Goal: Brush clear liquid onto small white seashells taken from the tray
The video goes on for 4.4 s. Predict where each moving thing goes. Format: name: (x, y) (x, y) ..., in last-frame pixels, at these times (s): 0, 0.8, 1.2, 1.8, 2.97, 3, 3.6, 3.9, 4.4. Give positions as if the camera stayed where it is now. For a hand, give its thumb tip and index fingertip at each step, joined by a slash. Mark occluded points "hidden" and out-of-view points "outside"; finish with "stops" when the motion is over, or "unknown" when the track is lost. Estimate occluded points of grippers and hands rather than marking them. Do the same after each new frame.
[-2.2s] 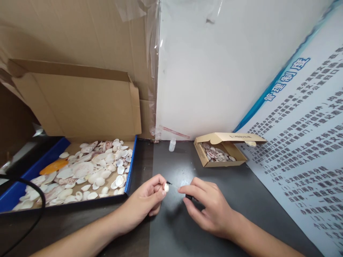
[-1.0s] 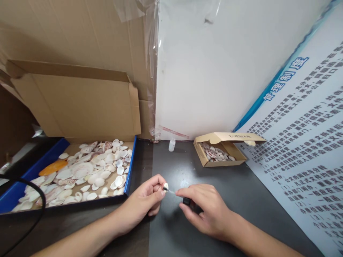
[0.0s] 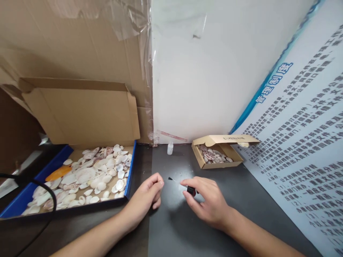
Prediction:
black-capped applicator brush: (188, 188) (194, 179) (198, 171) (202, 172) (194, 174) (193, 174) (196, 177) (193, 178) (192, 172)
small clear bottle: (170, 148) (171, 150) (173, 164) (175, 181) (178, 190) (178, 190) (178, 188) stops
left hand: (166, 179)/(159, 189) (172, 153)/(167, 147) (176, 166)/(172, 168) (178, 184)/(171, 187) (183, 196)/(175, 196) (183, 196)/(175, 196) (183, 193)/(174, 194) stops
right hand: (185, 192)/(181, 188) (192, 183)/(187, 178) (199, 175)/(193, 172) (203, 174)/(198, 175) (191, 175)/(187, 171) (191, 175)/(187, 171) (190, 175)/(196, 181) (191, 174)/(200, 187) (192, 175)/(193, 169)

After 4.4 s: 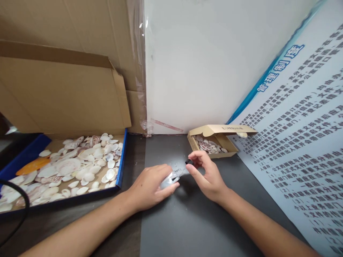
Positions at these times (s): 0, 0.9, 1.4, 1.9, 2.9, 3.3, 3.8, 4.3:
black-capped applicator brush: (188, 163) (186, 163) (187, 163) (188, 167) (190, 172) (189, 176) (190, 165) (187, 163)
left hand: (177, 183)/(166, 185) (176, 183)/(165, 185) (175, 182)/(166, 183) (173, 179)/(166, 181) (173, 181)/(171, 179) (173, 181)/(167, 181) (169, 180)/(172, 178) (170, 188)/(171, 188)
right hand: (188, 166)/(189, 160) (188, 166)/(181, 160) (189, 165)/(183, 162) (187, 171)/(186, 165) (187, 173)/(190, 171) (185, 179)/(190, 176) (192, 169)/(189, 162) (192, 166)/(183, 158)

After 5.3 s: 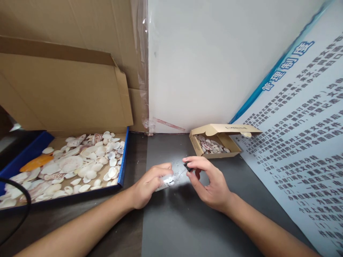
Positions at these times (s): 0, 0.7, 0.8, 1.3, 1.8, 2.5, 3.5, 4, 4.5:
left hand: (168, 178)/(161, 187) (172, 178)/(165, 185) (172, 178)/(165, 185) (174, 179)/(165, 187) (176, 184)/(168, 190) (174, 178)/(166, 186) (173, 180)/(169, 184) (173, 183)/(169, 184) (166, 184)/(168, 185)
right hand: (190, 174)/(187, 169) (190, 175)/(187, 166) (189, 175)/(186, 167) (189, 172)/(191, 177) (190, 170)/(191, 172) (191, 173)/(188, 164) (191, 168)/(191, 172) (190, 169)/(192, 176) (190, 170)/(184, 168)

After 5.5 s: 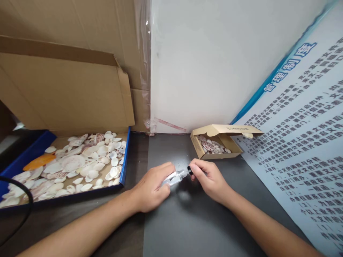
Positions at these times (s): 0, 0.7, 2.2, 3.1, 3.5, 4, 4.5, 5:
black-capped applicator brush: (189, 170) (199, 162) (193, 163) (190, 174) (192, 173) (194, 173) (194, 173) (191, 172)
small clear bottle: (173, 179) (171, 171) (167, 145) stops
small white seashell: hidden hidden hidden hidden hidden hidden (105, 166) (115, 170)
left hand: (169, 185)/(171, 185) (170, 177)/(170, 176) (158, 160)/(158, 149) (101, 170)/(113, 172) (105, 175)/(119, 173) (102, 177)/(113, 182) (109, 166)/(112, 167) (116, 169)/(118, 168)
right hand: (189, 165)/(194, 178) (202, 154)/(207, 170) (196, 156)/(196, 170) (192, 166)/(190, 180) (194, 164)/(193, 179) (196, 164)/(195, 178) (196, 164)/(194, 179) (194, 166)/(190, 173)

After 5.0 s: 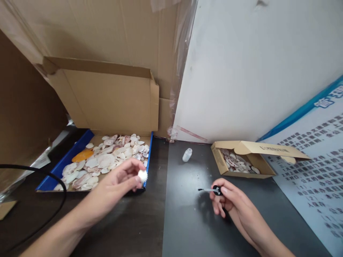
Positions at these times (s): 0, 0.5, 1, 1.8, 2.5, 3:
black-capped applicator brush: (214, 190) (211, 194) (206, 200) (210, 196) (208, 202) (209, 204)
small white seashell: (143, 176) (186, 188) stops
left hand: (144, 176)/(145, 173) (193, 190)/(185, 186) (190, 190)/(186, 187) (191, 194)/(182, 190) stops
right hand: (219, 185)/(212, 191) (214, 196)/(212, 194) (206, 206)/(206, 200) (209, 203)/(209, 197) (210, 208)/(210, 201) (210, 208)/(210, 202)

